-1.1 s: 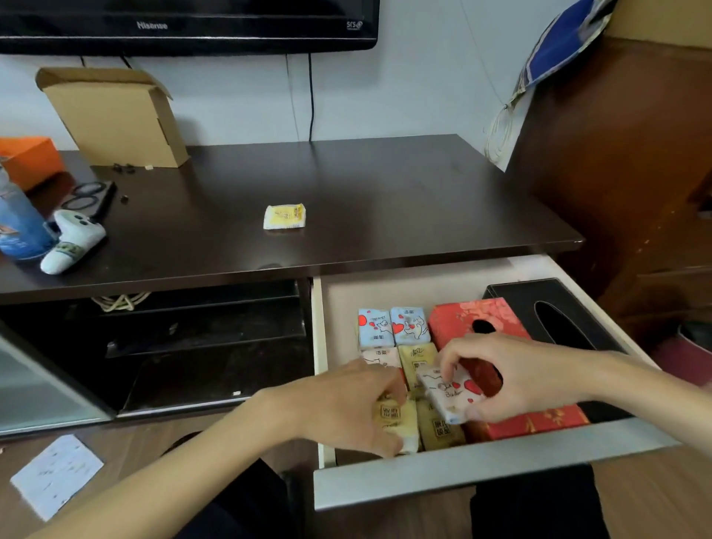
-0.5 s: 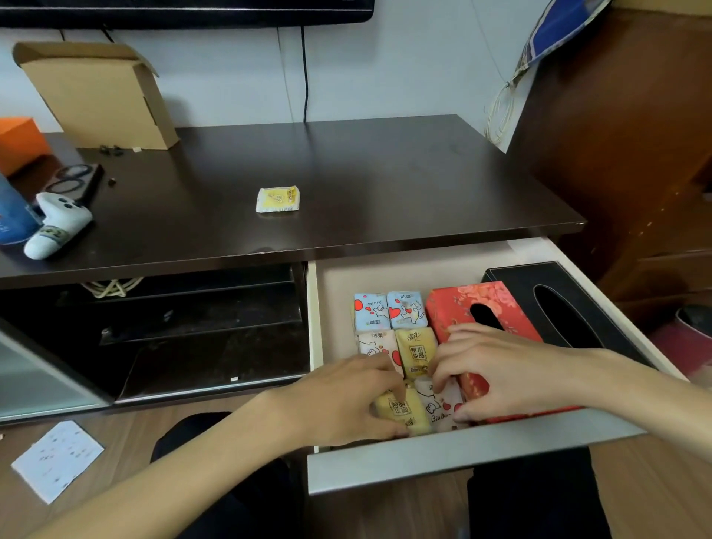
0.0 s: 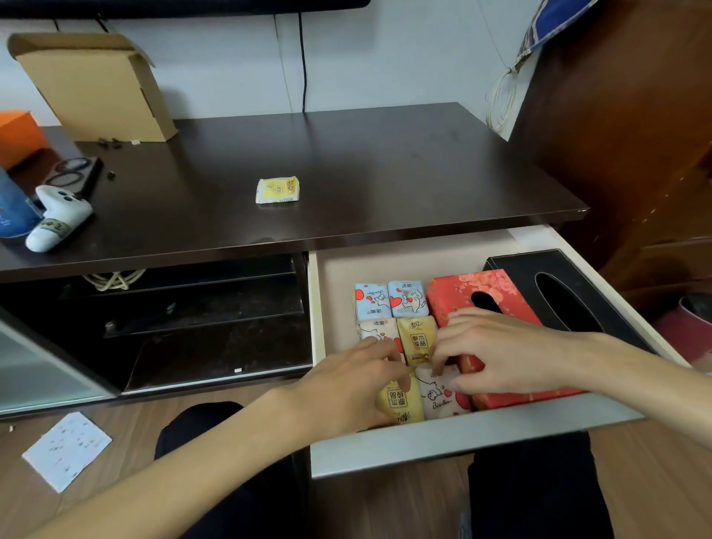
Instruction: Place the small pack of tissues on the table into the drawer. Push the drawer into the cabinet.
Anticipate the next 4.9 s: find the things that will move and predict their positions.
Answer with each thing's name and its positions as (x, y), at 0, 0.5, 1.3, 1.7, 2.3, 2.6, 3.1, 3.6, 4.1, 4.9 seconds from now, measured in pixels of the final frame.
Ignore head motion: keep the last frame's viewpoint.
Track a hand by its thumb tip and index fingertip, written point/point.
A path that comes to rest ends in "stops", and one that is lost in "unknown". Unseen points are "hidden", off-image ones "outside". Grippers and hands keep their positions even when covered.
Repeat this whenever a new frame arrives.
small yellow tissue pack with white edges: (277, 190) (277, 190) (323, 197) (407, 273) (411, 288) (411, 290) (422, 300) (422, 300) (422, 300) hidden
drawer with silver-edged front: (473, 345) (473, 345) (473, 345) (473, 345) (473, 345) (473, 345) (473, 345) (489, 347) (480, 316) (441, 271)
left hand: (399, 415)/(407, 383) (294, 231)/(292, 230) (326, 264)/(328, 261) (373, 320)/(377, 281) (375, 321)/(379, 290) (377, 316)/(380, 282) (387, 363)/(386, 332) (407, 462)/(392, 419) (395, 408)/(382, 375) (341, 312)/(304, 286)
right hand: (442, 384)/(436, 375) (361, 219)/(352, 218) (335, 201)/(346, 204) (415, 279)/(431, 278) (403, 312)/(399, 266) (416, 302)/(409, 257) (480, 361)/(462, 325) (578, 423)/(566, 375) (548, 371)/(543, 333) (542, 280)/(606, 255)

